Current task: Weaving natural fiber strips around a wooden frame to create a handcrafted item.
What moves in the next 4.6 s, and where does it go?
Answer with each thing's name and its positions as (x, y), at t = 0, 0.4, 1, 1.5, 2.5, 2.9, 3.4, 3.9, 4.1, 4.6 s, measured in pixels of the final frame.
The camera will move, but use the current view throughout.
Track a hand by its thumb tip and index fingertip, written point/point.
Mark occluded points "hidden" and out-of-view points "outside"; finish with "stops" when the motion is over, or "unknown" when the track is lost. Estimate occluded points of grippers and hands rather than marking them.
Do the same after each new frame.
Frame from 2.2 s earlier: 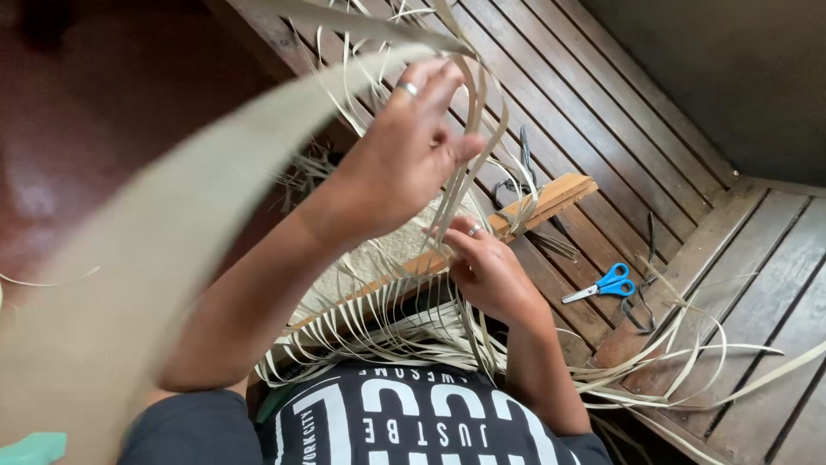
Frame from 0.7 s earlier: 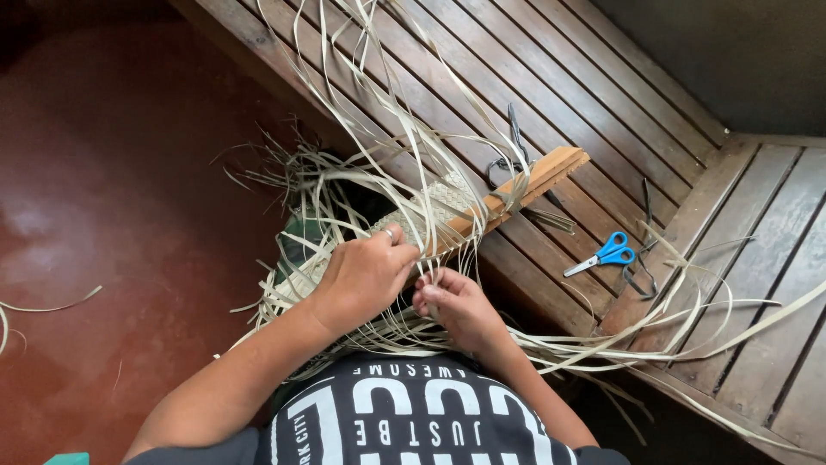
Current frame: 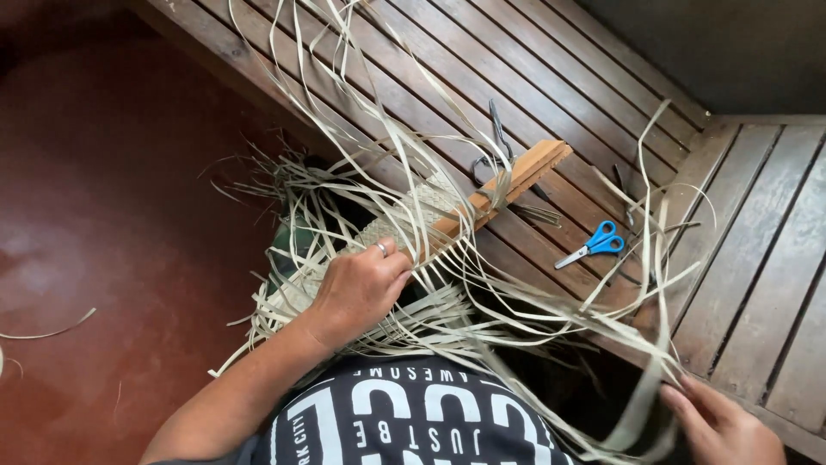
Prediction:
left hand: (409, 273)/(404, 274) (391, 268)/(390, 276) (401, 270)/(401, 270) (390, 258)/(388, 258) (399, 258)/(393, 266) (404, 261)/(397, 263) (398, 257)/(399, 257) (399, 263)/(398, 267) (394, 254)/(397, 265) (407, 264)/(401, 264)
right hand: (665, 392)/(682, 381) (495, 290)/(489, 281) (500, 230)/(489, 230) (495, 250)/(486, 252) (417, 248)/(409, 246) (447, 161)/(457, 167) (403, 251)/(404, 238) (431, 259)/(442, 262) (419, 314)/(421, 309) (416, 312)/(413, 305)

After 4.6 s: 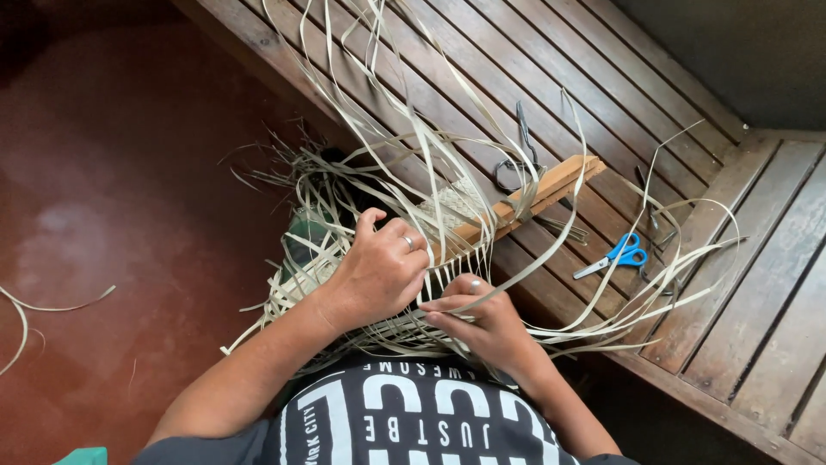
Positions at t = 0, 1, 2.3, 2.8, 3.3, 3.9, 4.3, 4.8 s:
left hand: (424, 269)/(418, 268) (428, 272)/(429, 266) (435, 266)/(435, 267) (436, 269)/(430, 274) (437, 267)/(439, 271) (438, 270)/(434, 270) (444, 270)/(435, 273) (418, 261)/(430, 274)
right hand: (430, 319)/(427, 311) (474, 282)/(485, 276) (439, 291)/(442, 288) (504, 306)/(529, 297) (466, 276)/(473, 282) (445, 297)/(442, 299) (459, 273)/(458, 267) (651, 374)/(651, 324)

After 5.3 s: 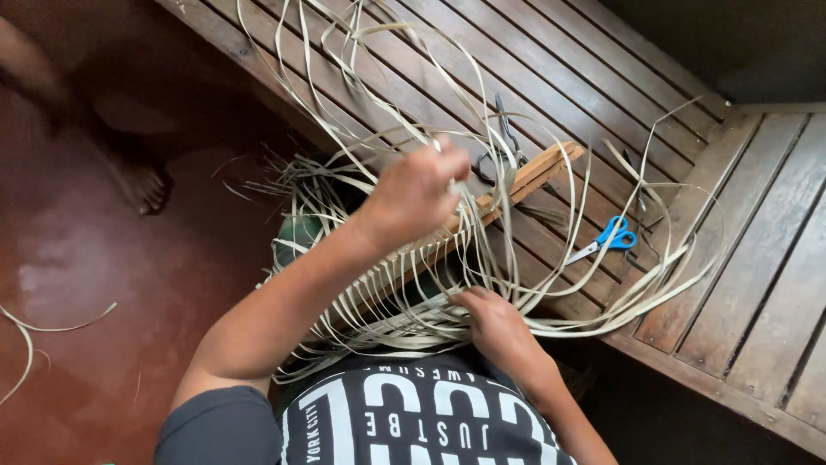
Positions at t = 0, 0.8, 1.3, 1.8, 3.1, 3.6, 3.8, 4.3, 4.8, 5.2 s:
woven fiber piece on wooden frame: (400, 252) (392, 245) (393, 238) (404, 240) (411, 232) (398, 252) (398, 253) (403, 244) (404, 244) (373, 292)
left hand: (448, 185)/(459, 184) (441, 255)/(430, 220) (527, 280)/(515, 272) (450, 135)/(457, 131) (432, 250)/(411, 255) (398, 244)/(399, 255) (398, 251)/(399, 253) (414, 245)/(389, 246) (410, 251)/(385, 242) outside/(560, 447)
right hand: (481, 315)/(451, 299) (507, 287)/(514, 296) (534, 306)/(537, 273) (788, 214)/(776, 212) (537, 410)/(545, 416) (426, 317)/(416, 293) (409, 313)/(402, 289) (384, 380)/(395, 315) (526, 436)/(528, 421) (519, 464)/outside

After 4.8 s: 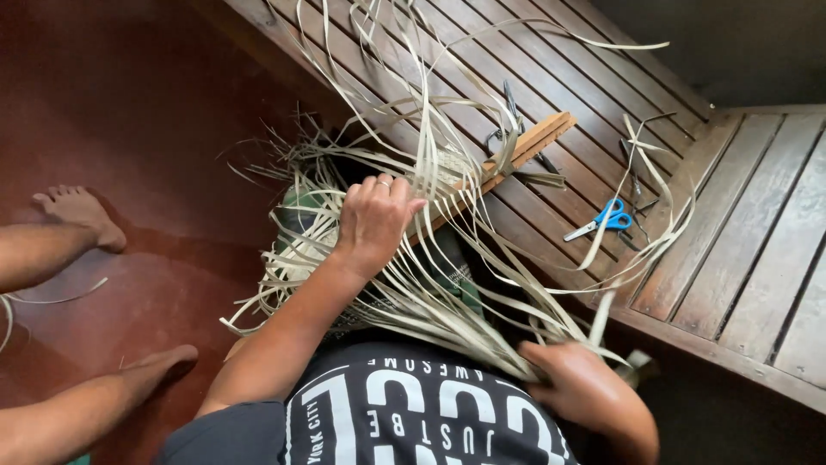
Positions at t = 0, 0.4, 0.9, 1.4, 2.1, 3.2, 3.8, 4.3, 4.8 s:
woven fiber piece on wooden frame: (419, 200) (397, 226) (390, 236) (383, 238) (377, 231) (405, 213) (398, 214) (406, 212) (429, 205)
left hand: (425, 206)/(401, 197) (536, 391)/(579, 355) (294, 346)/(303, 325) (230, 375)/(152, 334) outside (378, 263)/(376, 191) (367, 242)/(368, 198) (368, 241)/(371, 198) (427, 188)/(418, 189)
right hand: (533, 390)/(535, 374) (532, 397)/(539, 404) (508, 258)/(508, 282) (431, 258)/(431, 240) (388, 266)/(378, 255) (470, 262)/(492, 210) (498, 238)/(494, 222) (525, 222)/(516, 217) (543, 194)/(523, 186)

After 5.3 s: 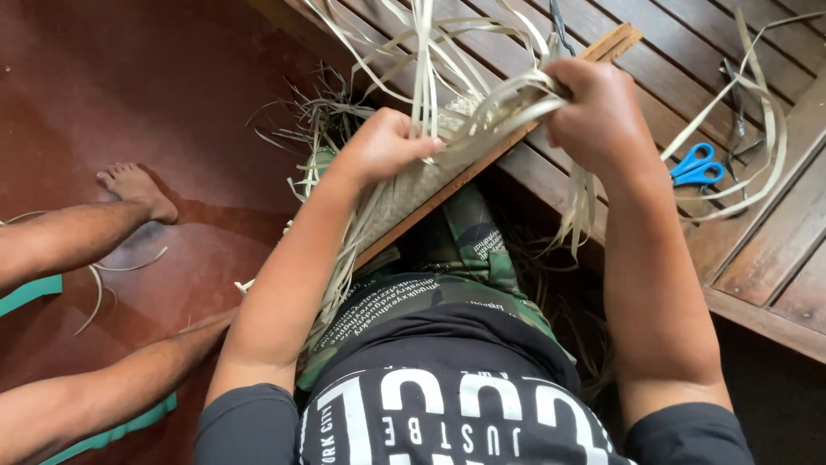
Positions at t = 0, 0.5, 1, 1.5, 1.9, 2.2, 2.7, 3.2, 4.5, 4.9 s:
woven fiber piece on wooden frame: (432, 168) (424, 173) (432, 171) (409, 187) (395, 187) (388, 194) (387, 197) (366, 217) (360, 216) (379, 204)
left hand: (440, 148)/(422, 167) (433, 141)/(414, 154) (413, 171)/(384, 134) (274, 259)/(309, 214) (304, 254)/(299, 205) (261, 276)/(272, 212) (235, 282)/(272, 233) (248, 262)/(280, 241) (270, 259)/(266, 276) (269, 273)/(265, 237)
right hand: (561, 121)/(533, 109) (521, 92)/(516, 100) (526, 98)/(514, 98) (521, 91)/(510, 95) (518, 82)/(513, 86) (525, 77)/(517, 83) (541, 72)/(532, 71) (561, 192)/(554, 109) (304, 242)/(330, 244) (311, 235)/(314, 225)

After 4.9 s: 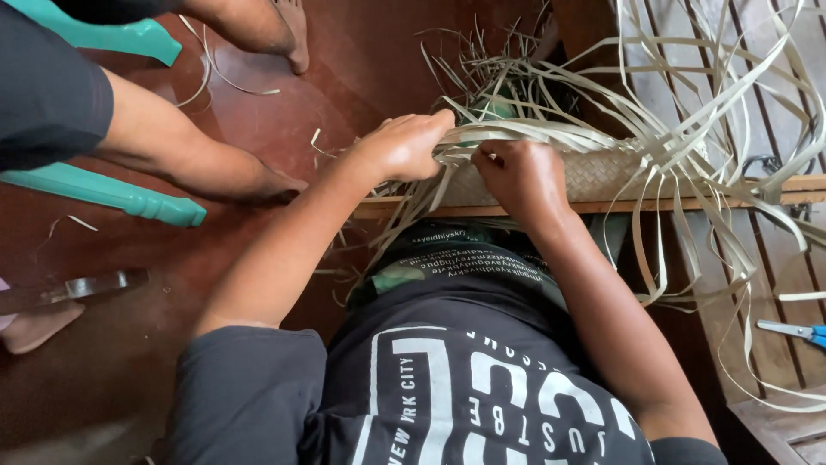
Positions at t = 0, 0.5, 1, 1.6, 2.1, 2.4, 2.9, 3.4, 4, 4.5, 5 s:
left hand: (433, 167)/(447, 134) (456, 191)/(462, 138) (442, 202)/(465, 141) (440, 214)/(460, 148) (436, 211)/(456, 149) (443, 199)/(464, 136) (471, 164)/(476, 144) (477, 151)/(479, 146) (439, 184)/(472, 155) (439, 189)/(467, 169) (457, 192)/(477, 187)
right hand: (478, 161)/(482, 154) (479, 157)/(480, 156) (485, 149)/(488, 154) (494, 151)/(500, 160) (490, 151)/(492, 157) (506, 171)/(495, 171) (502, 173)/(497, 158) (496, 172)/(502, 168) (490, 163)/(508, 163) (501, 162)/(515, 177) (575, 245)/(574, 235)

